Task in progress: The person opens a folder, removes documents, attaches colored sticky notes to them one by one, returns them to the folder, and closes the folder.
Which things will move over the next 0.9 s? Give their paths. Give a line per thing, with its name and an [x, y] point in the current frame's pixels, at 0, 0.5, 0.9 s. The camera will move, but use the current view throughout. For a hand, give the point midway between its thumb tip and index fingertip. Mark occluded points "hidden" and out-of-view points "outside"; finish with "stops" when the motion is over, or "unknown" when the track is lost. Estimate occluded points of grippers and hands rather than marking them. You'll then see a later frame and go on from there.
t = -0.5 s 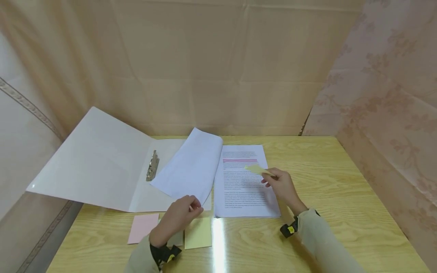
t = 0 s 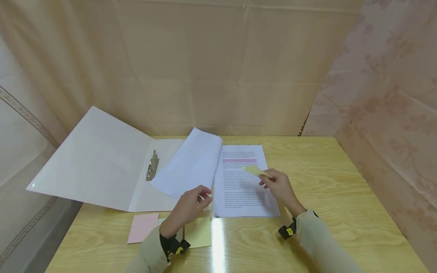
single yellow sticky note: [255, 171] [251, 174] [247, 178]
left hand: [212, 196] [222, 188] [229, 184]
right hand: [260, 176] [255, 178] [252, 181]

